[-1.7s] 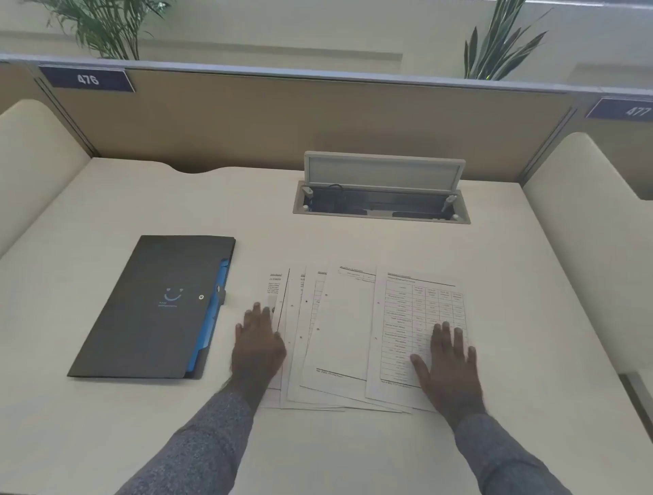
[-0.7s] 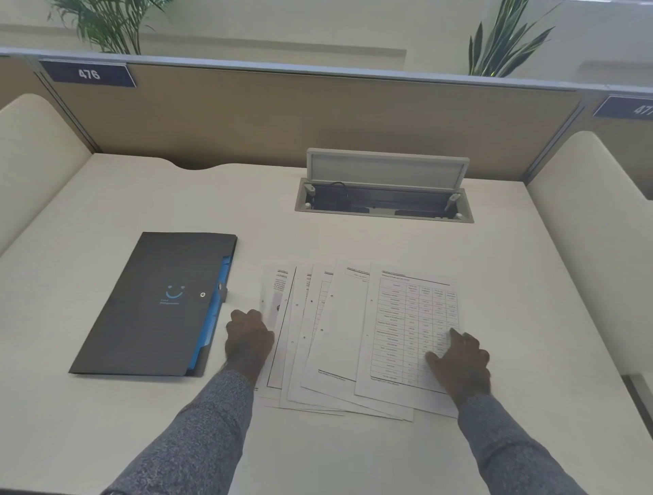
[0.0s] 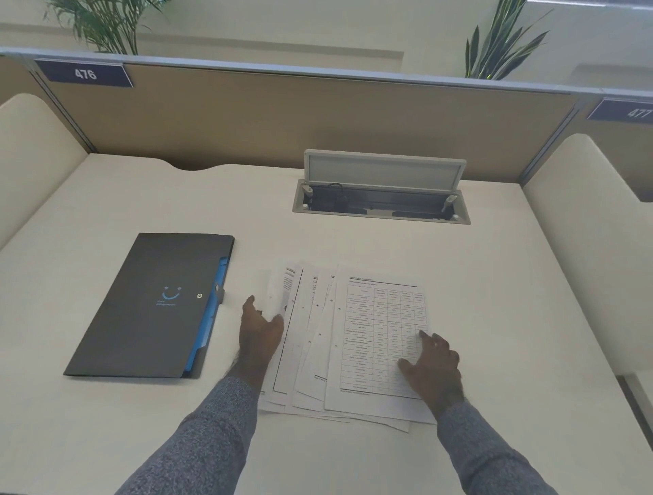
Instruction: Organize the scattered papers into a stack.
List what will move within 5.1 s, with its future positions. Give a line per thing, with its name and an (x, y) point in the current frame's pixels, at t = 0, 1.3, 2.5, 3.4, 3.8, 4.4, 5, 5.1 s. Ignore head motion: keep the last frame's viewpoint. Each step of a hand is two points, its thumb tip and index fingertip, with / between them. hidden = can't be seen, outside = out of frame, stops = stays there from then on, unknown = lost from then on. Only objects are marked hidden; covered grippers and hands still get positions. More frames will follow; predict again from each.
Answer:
stack of printed white papers: (349, 345) (358, 309) (362, 283) (359, 289) (357, 285) (356, 325) (349, 326) (349, 326)
left hand: (275, 320)/(253, 301) (307, 316)/(311, 301) (315, 272)/(319, 255) (312, 281)/(321, 263) (311, 289)/(318, 275) (310, 317)/(321, 309) (296, 317)/(289, 298) (291, 318)/(283, 295)
right hand: (401, 358)/(422, 332) (382, 333)/(381, 317) (388, 286)/(392, 271) (381, 293)/(383, 278) (380, 299)/(379, 293) (382, 309)/(380, 310) (383, 318)/(395, 301) (372, 320)/(385, 296)

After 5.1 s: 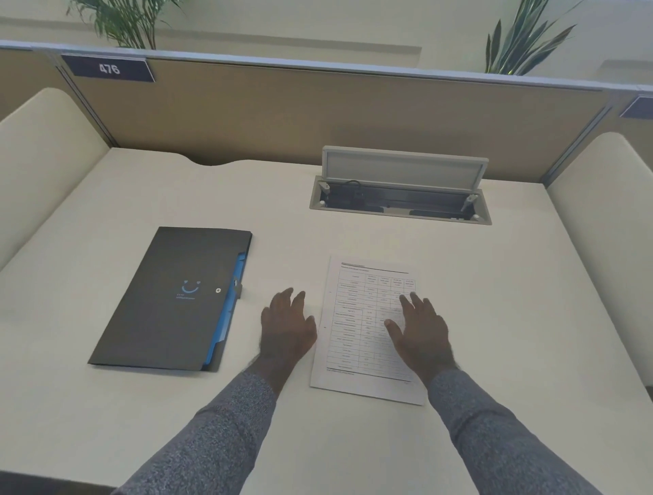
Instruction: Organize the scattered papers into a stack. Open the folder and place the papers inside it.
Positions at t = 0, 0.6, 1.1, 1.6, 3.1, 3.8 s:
dark gray folder with blue dividers: (179, 296) (179, 296) (179, 296) (177, 295) (243, 278) (258, 285)
left hand: (308, 315)/(300, 292) (234, 310)/(216, 280) (214, 334)/(195, 307) (211, 337)/(202, 308) (221, 258)/(204, 232) (223, 269)/(237, 228)
right hand: (390, 320)/(403, 296) (313, 316)/(331, 285) (252, 312)/(259, 279) (243, 291)/(243, 300) (327, 259)/(323, 275) (379, 337)/(412, 324)

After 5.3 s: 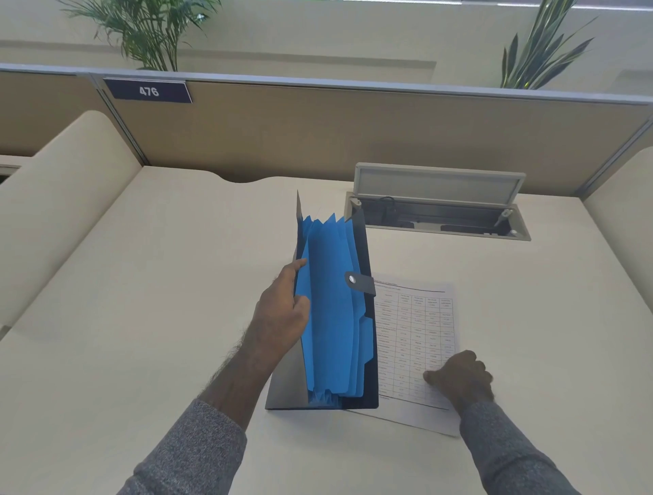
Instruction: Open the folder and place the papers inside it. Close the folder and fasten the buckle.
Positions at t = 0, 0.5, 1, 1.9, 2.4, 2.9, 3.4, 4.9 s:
stack of printed white papers: (408, 351) (410, 353) (500, 289) (420, 326) (398, 325) (382, 315) hidden hidden
dark gray folder with blue dividers: (329, 316) (327, 315) (333, 319) (326, 322) (326, 325) (342, 331) (340, 337) (341, 341)
left hand: (298, 296)/(302, 259) (295, 296)/(299, 259) (312, 302)/(320, 265) (351, 309)/(358, 280) (358, 313)/(365, 284) (371, 322)/(373, 288) (381, 342)/(387, 306) (373, 381)/(365, 333)
right hand: (425, 374)/(462, 369) (436, 372)/(443, 367) (546, 311)/(548, 308) (461, 331)/(452, 326) (429, 332)/(425, 319) (372, 324)/(358, 328) (391, 359)/(385, 360) (401, 372)/(385, 334)

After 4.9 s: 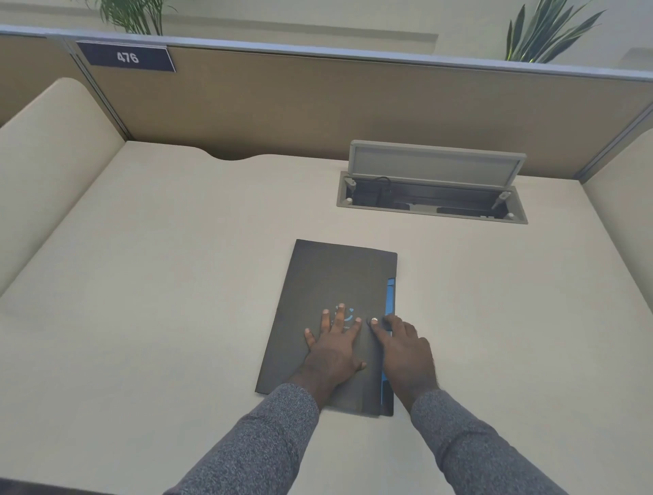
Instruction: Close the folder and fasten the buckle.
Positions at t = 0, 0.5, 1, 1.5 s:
dark gray folder with blue dividers: (333, 325) (335, 324) (320, 319) (267, 285)
left hand: (363, 363)/(357, 317) (299, 335)/(291, 316) (261, 352)/(261, 360) (211, 317)/(213, 318)
right hand: (391, 355)/(377, 318) (392, 366)/(395, 355) (374, 357)/(368, 354) (307, 328)/(304, 307)

